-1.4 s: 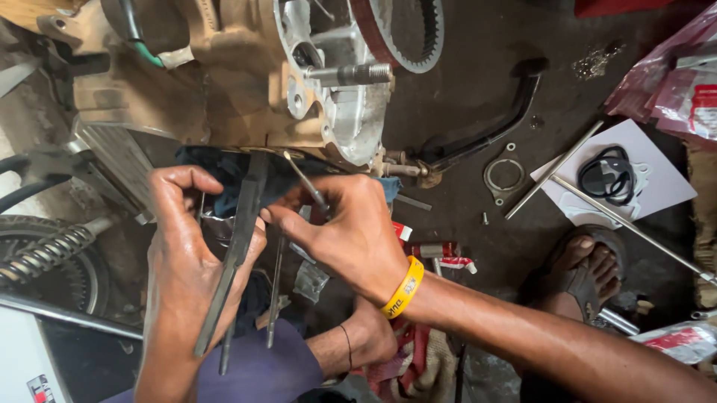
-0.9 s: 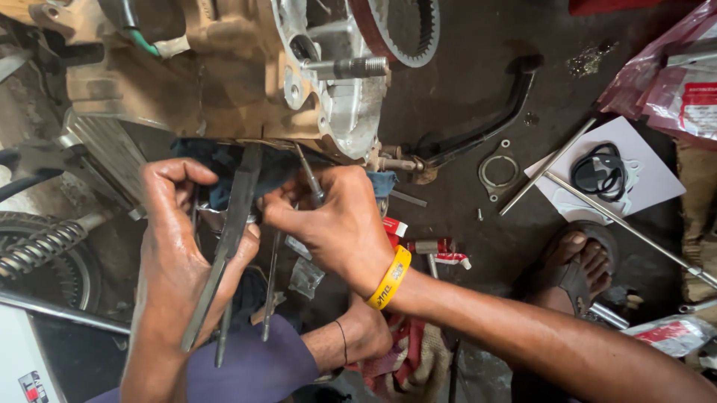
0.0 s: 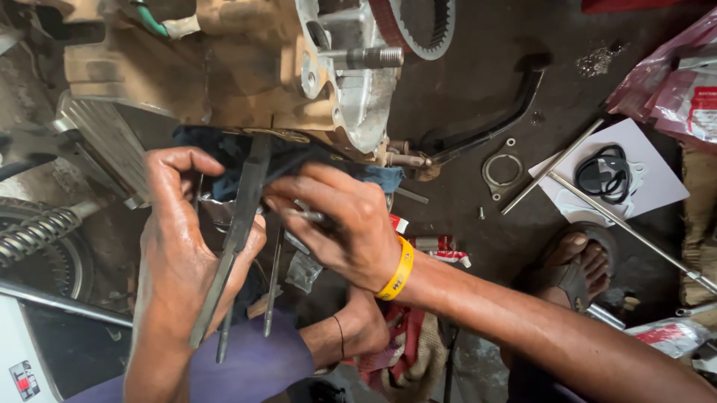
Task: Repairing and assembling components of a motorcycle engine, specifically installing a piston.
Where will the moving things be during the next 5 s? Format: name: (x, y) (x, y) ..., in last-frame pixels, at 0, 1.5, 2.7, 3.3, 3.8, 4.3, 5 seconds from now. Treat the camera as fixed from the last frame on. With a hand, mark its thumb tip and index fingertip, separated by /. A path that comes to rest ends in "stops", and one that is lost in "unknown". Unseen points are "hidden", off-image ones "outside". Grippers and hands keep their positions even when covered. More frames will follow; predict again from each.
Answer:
small metal screwdriver: (307, 215) (290, 183) hidden hidden hidden (266, 254) hidden
long black chain guide: (236, 235) (231, 228) (236, 237) (241, 230) (216, 233) (218, 226) (212, 208)
left hand: (256, 215)/(204, 164) (255, 195)/(197, 163) (251, 212)/(183, 179) (222, 216)/(176, 186) (214, 234)/(138, 209) (213, 219)/(143, 204) (229, 231)/(179, 182)
right hand: (286, 213)/(273, 189) (325, 209)/(306, 180) (312, 211)/(301, 201) (258, 254)/(246, 231) (252, 253)/(252, 258) (267, 268)/(224, 222) (265, 260)/(228, 211)

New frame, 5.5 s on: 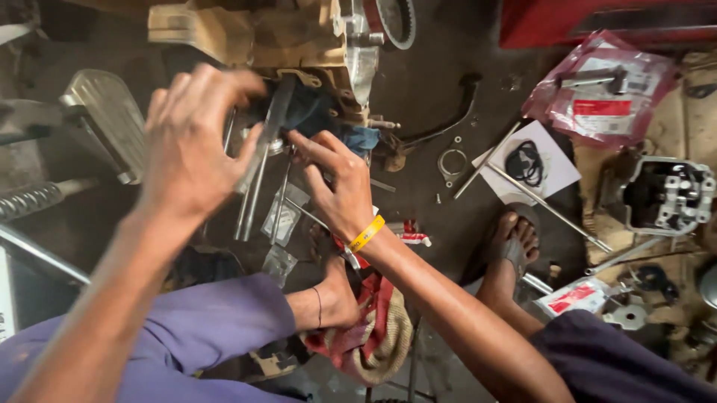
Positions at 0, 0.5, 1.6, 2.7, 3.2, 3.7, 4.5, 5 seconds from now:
long black chain guide: (267, 134) (283, 163) stops
silver piston: hidden (265, 140) (265, 140) (251, 159) stops
left hand: (262, 127)/(253, 97) (248, 113)/(257, 84) (259, 118)/(281, 92) (272, 145)/(205, 78) (266, 142)/(204, 77) (266, 146)/(201, 77) (262, 148)/(202, 82) (271, 142)/(200, 83)
right hand: (309, 164)/(292, 133) (312, 166)/(299, 132) (315, 163)/(304, 134) (325, 166)/(300, 143) (307, 154)/(297, 140) (311, 153)/(299, 140) (300, 171)/(290, 149) (306, 171)/(293, 145)

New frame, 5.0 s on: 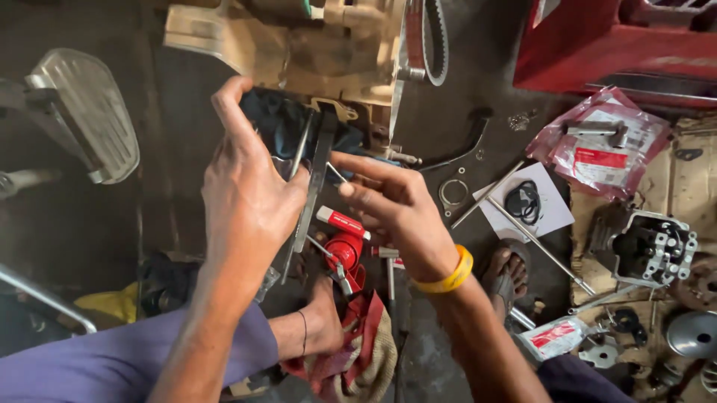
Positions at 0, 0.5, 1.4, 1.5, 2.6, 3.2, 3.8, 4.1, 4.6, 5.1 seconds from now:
small metal screwdriver: (338, 175) (348, 169) hidden hidden hidden hidden hidden hidden outside (615, 278)
long black chain guide: (315, 179) (315, 179) (314, 169) (315, 171) (292, 167) (270, 190) (163, 401) (163, 401) (225, 317) (274, 250)
silver piston: (286, 167) (286, 166) (293, 163) (293, 162) hidden hidden (288, 152) stops
red and beige rag: (356, 353) (356, 353) (356, 353) (356, 353) (356, 353) (356, 353) (365, 362) (353, 332) outside outside
left hand: (310, 156)/(249, 83) (321, 149)/(252, 81) (320, 161)/(273, 78) (320, 161)/(272, 83) (325, 136)/(212, 52) (317, 143)/(217, 67) (360, 272)/(348, 258) (407, 308)/(406, 281) (329, 250)/(275, 187) (315, 182)/(282, 175)
right hand: (346, 193)/(330, 160) (373, 179)/(341, 153) (368, 163)/(360, 151) (376, 163)/(369, 154) (391, 172)/(393, 173) (379, 181)/(396, 172) unknown

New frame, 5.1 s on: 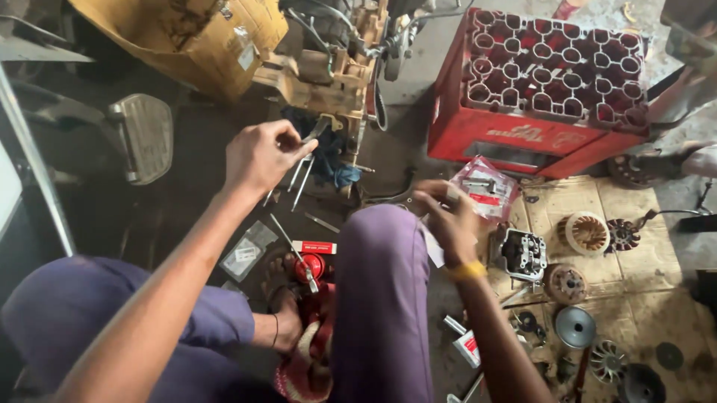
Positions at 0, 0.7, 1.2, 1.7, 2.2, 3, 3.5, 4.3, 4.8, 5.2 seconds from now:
small metal screwdriver: (451, 196) (340, 141) (392, 251) (427, 324) stops
T-handle socket wrench: (433, 238) (433, 238) (433, 238) (433, 238) (554, 182) (338, 149) (297, 118) (287, 117) (292, 107) (292, 107)
long black chain guide: (310, 137) (308, 137) (324, 131) (311, 124) (317, 130) (305, 145) (317, 136) stops
left hand: (315, 144)/(296, 146) (307, 156)/(299, 134) (320, 140)/(304, 137) (309, 137)/(294, 137) (316, 144)/(302, 144) (311, 151)/(294, 146) (290, 141)/(288, 131) (264, 103)/(252, 103) (232, 95)/(231, 87) (286, 229)/(285, 235)
right hand: (419, 197)/(419, 190) (329, 144)/(328, 137) (435, 321)/(434, 318) (456, 259)/(459, 244) (624, 147)/(595, 147) (377, 156)/(370, 150) (350, 124)/(348, 128) (375, 170)/(369, 168) (426, 169)/(422, 160) (517, 369)/(510, 360)

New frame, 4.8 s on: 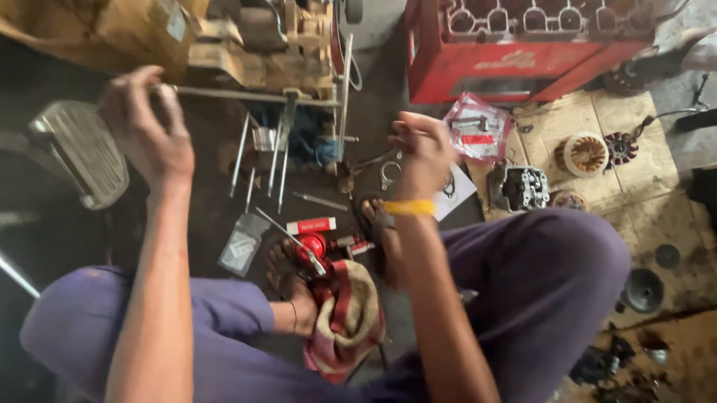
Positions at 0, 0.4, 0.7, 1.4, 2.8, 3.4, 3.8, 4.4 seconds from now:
small metal screwdriver: (447, 283) (447, 283) (434, 283) (442, 265) (330, 135) (343, 129) hidden hidden
T-handle socket wrench: (249, 96) (249, 96) (249, 96) (249, 96) (249, 96) (249, 96) (300, 91) (376, 153)
silver piston: (268, 139) (268, 139) (268, 139) (268, 139) (268, 149) (275, 140) (278, 151) (278, 151)
left hand: (176, 94)/(172, 84) (281, 224)/(281, 230) (299, 251)/(295, 252) (334, 275)/(335, 267) (267, 153)/(264, 126) (257, 133)/(274, 122) (265, 122)/(274, 100) (190, 156)/(219, 126)
right hand: (418, 128)/(411, 120) (542, 305)/(534, 298) (440, 289)/(446, 276) (438, 267)/(446, 263) (294, 145)/(297, 140) (297, 145)/(300, 140) (339, 131)/(344, 117) (390, 159)/(384, 151)

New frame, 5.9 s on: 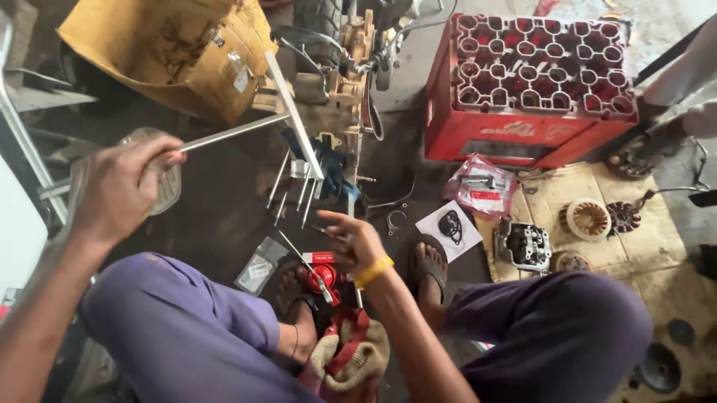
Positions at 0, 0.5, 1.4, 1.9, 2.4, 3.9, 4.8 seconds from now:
small metal screwdriver: (322, 231) hidden hidden hidden (350, 183) (316, 197) hidden
T-handle socket wrench: (190, 146) (200, 183) (253, 170) (289, 169) (299, 153) (284, 164) (284, 164)
long black chain guide: (317, 179) (317, 179) (317, 179) (317, 179) (317, 179) (301, 181) (304, 190)
silver piston: (303, 169) (303, 169) (303, 169) (303, 169) (303, 169) (287, 198) (295, 202)
left hand: (170, 156)/(178, 145) (181, 192)/(190, 182) (229, 175)/(240, 169) (271, 170)/(277, 167) (275, 152)/(277, 146) (289, 195)/(292, 177) (294, 200)/(298, 180)
right hand: (338, 227)/(321, 212) (344, 180)/(326, 166) (346, 178)/(328, 171) (344, 190)/(328, 179) (340, 206)/(331, 184) (315, 209)/(309, 188) (314, 200)/(313, 190)

